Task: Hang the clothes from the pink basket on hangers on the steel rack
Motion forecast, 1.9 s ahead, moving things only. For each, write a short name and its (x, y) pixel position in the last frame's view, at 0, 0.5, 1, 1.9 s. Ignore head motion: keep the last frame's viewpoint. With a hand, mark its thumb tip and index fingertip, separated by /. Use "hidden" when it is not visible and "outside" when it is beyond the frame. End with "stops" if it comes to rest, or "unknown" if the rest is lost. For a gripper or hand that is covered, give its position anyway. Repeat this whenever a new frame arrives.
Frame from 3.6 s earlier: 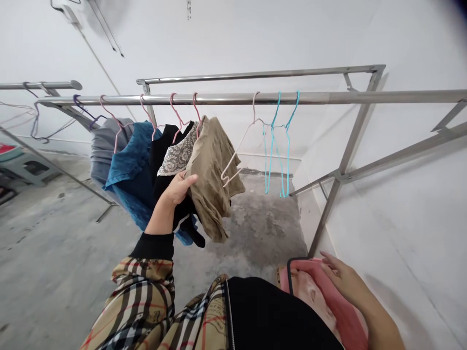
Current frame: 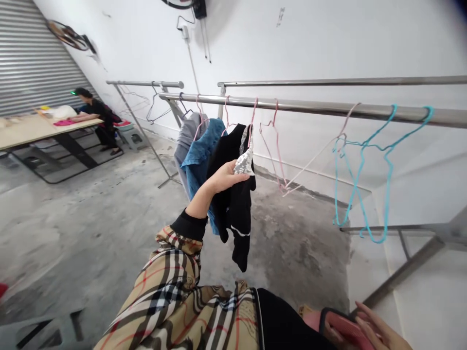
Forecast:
black top with white lace collar: (243, 190) (242, 196) (242, 197) (230, 201)
left hand: (250, 177)/(249, 169) (250, 196)/(249, 170) (252, 194)/(251, 176) (248, 182)/(241, 180)

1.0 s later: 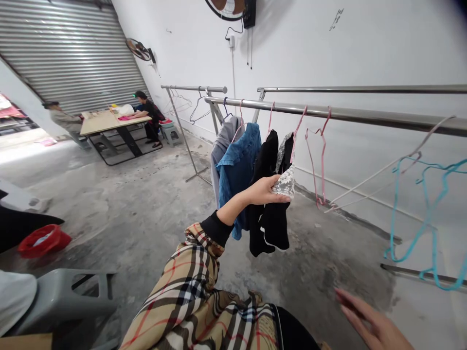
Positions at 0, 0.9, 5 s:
black top with white lace collar: (279, 204) (267, 207) hidden
left hand: (290, 203)/(289, 184) (289, 191)/(279, 186) (273, 152)/(267, 144)

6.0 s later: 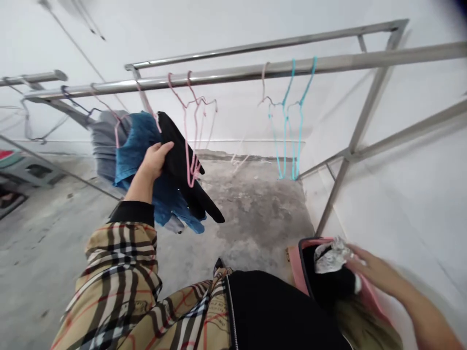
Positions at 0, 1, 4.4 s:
plain black garment: (182, 170) (165, 151) hidden
blue denim garment: (137, 156) (137, 156) (147, 170)
left hand: (176, 141)/(174, 145) (159, 167)/(157, 165) (134, 171)/(133, 166)

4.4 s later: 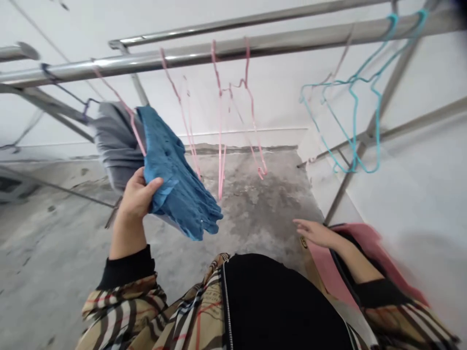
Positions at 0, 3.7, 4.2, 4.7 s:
blue denim garment: (174, 175) hidden hidden (336, 237)
light grey garment: (118, 146) (157, 189) (201, 214) (275, 239)
purple hanger: (79, 102) (96, 141) (101, 136) (101, 136)
left hand: (166, 179)/(156, 172) (119, 202)/(120, 185) (182, 212)/(186, 205) (274, 260)/(277, 245)

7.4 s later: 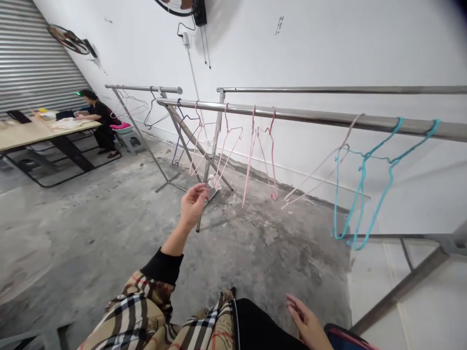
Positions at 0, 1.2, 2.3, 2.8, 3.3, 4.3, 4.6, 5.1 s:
purple hanger: (182, 138) (182, 138) (182, 138) (182, 138) (187, 133) (262, 253) (316, 333) outside
bunch of pink hangers: (241, 154) (276, 166) (384, 180) (464, 191) stops
pair of turquoise hangers: (365, 190) (363, 195) outside (465, 204) stops
pale whitish hanger: (325, 170) (325, 170) (428, 182) (462, 186) (462, 186) (462, 186) (462, 186) hidden
left hand: (208, 190)/(204, 185) (283, 150)/(283, 148) unknown

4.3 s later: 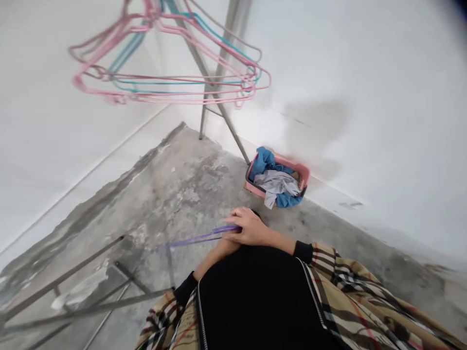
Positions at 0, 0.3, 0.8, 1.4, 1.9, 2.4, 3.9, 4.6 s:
light grey garment: (277, 185) (277, 185) (285, 176) (299, 162) (306, 140) (324, 166) (288, 164) (271, 180)
purple hanger: (204, 236) (259, 198) (296, 188) (333, 179) (329, 144) (340, 103) (421, 51) (339, 129)
right hand: (225, 232)/(222, 222) (266, 210)/(260, 213) unknown

